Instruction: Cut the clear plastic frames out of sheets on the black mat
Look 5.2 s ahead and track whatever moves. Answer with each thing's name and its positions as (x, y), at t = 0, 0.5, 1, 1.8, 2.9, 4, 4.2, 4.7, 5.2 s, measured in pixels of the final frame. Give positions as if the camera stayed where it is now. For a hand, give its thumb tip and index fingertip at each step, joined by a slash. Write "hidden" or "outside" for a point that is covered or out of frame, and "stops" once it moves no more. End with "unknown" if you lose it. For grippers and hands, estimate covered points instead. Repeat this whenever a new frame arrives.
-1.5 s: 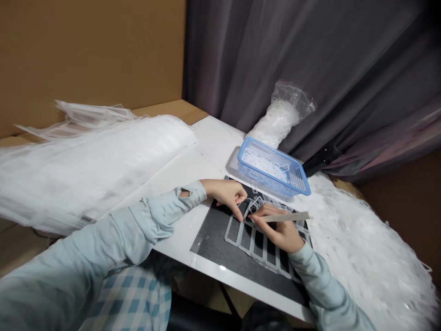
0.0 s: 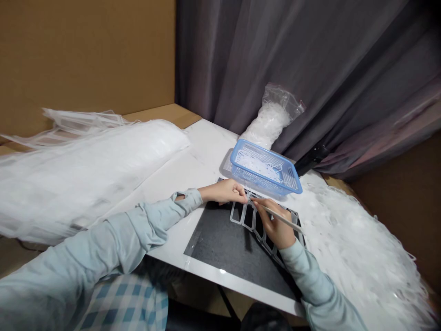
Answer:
flat metal cutting tool: (279, 217) (317, 205) (311, 201) (280, 206) (279, 213) (277, 213) (277, 213) (278, 213) (282, 209)
left hand: (249, 203)/(244, 205) (242, 206)/(238, 206) (242, 206)/(238, 204) (246, 219)/(242, 219) (245, 215)/(242, 217) (242, 214)/(240, 215) (242, 213)/(240, 213) (241, 211)/(239, 211) (239, 211)/(238, 210)
right hand: (258, 205)/(251, 202) (296, 188)/(291, 186) (285, 189)/(281, 191) (258, 208)/(257, 217) (255, 214)/(250, 218) (252, 213)/(248, 216) (252, 211)/(247, 213) (254, 208)/(249, 209) (257, 205)/(255, 215)

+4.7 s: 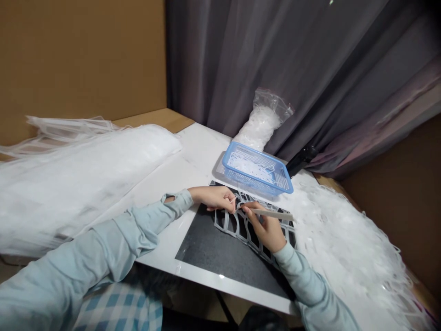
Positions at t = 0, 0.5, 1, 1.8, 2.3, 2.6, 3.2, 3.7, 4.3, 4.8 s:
flat metal cutting tool: (269, 213) (273, 209) (265, 214) (270, 212) (273, 209) (275, 204) (265, 211) (266, 213) (265, 220) (278, 207)
left hand: (233, 213)/(231, 213) (232, 213)/(230, 213) (232, 213)/(232, 214) (234, 210)/(233, 211) (235, 210)/(234, 211) (233, 211)/(233, 211) (235, 221)/(226, 212) (234, 221)/(226, 212) (235, 224)/(233, 217) (244, 209)/(238, 195)
right hand: (246, 209)/(241, 210) (248, 207)/(246, 216) (241, 213)/(240, 219) (248, 206)/(244, 209) (249, 204)/(246, 210) (252, 201)/(250, 208) (243, 214)/(244, 222) (245, 219)/(246, 224) (244, 221)/(238, 224) (255, 203)/(249, 203)

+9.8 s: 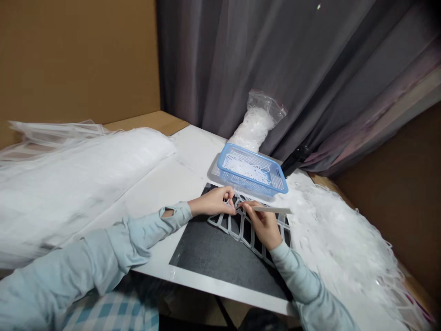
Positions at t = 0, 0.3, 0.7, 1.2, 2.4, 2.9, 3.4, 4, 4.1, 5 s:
flat metal cutting tool: (267, 209) (263, 208) (263, 209) (262, 209) (268, 219) (284, 206) (264, 209) (258, 209) stops
left hand: (235, 214)/(230, 201) (233, 209)/(234, 205) (228, 210)/(234, 214) (224, 210)/(233, 215) (224, 212)/(234, 220) (223, 213)/(234, 220) (228, 209)/(236, 212) stops
right hand: (246, 206)/(239, 207) (243, 209)/(238, 213) (242, 212)/(240, 220) (243, 213)/(242, 220) (247, 210)/(240, 210) (257, 201)/(251, 202) (241, 209)/(244, 215) (238, 207)/(242, 217) stops

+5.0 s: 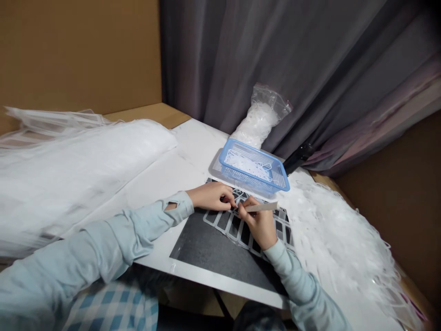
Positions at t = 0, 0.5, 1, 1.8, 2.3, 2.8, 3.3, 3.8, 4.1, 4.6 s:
flat metal cutting tool: (258, 207) (259, 211) (270, 213) (265, 233) (286, 225) (291, 221) (263, 222) (295, 221) (289, 220) (286, 214)
clear plastic frame sheet: (248, 223) (248, 224) (248, 224) (248, 223) (249, 225) (250, 226) (248, 225) (250, 217) (250, 205) (261, 224)
left hand: (229, 206)/(234, 209) (230, 214)/(233, 209) (231, 215)/(235, 209) (230, 213)/(235, 215) (227, 212)/(234, 215) (227, 212)/(233, 215) (227, 212)/(233, 215) (222, 212)/(227, 216) (225, 203)/(232, 206) (223, 185)/(229, 187)
right hand: (239, 205)/(243, 215) (239, 208)/(243, 218) (246, 207)/(244, 211) (242, 215)/(249, 217) (267, 202)/(275, 206) (271, 199)/(278, 202) (247, 205)/(251, 206) (281, 192)/(287, 201) (269, 199)/(274, 204) (277, 192)/(264, 188)

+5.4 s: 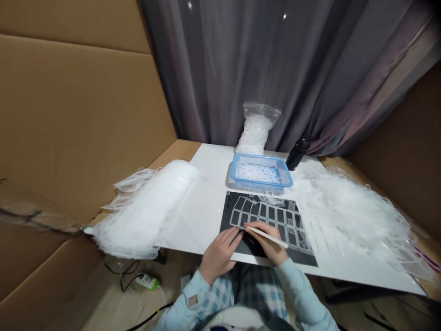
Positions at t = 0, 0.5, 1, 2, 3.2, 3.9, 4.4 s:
flat metal cutting tool: (267, 235) (261, 232) (263, 231) (259, 232) (282, 214) (264, 235) (253, 249)
right hand: (249, 231)/(245, 229) (245, 228)/(241, 227) (245, 229)/(242, 229) (244, 229)/(239, 230) (266, 207)/(263, 205) (247, 230)/(244, 230) (247, 232)/(240, 228)

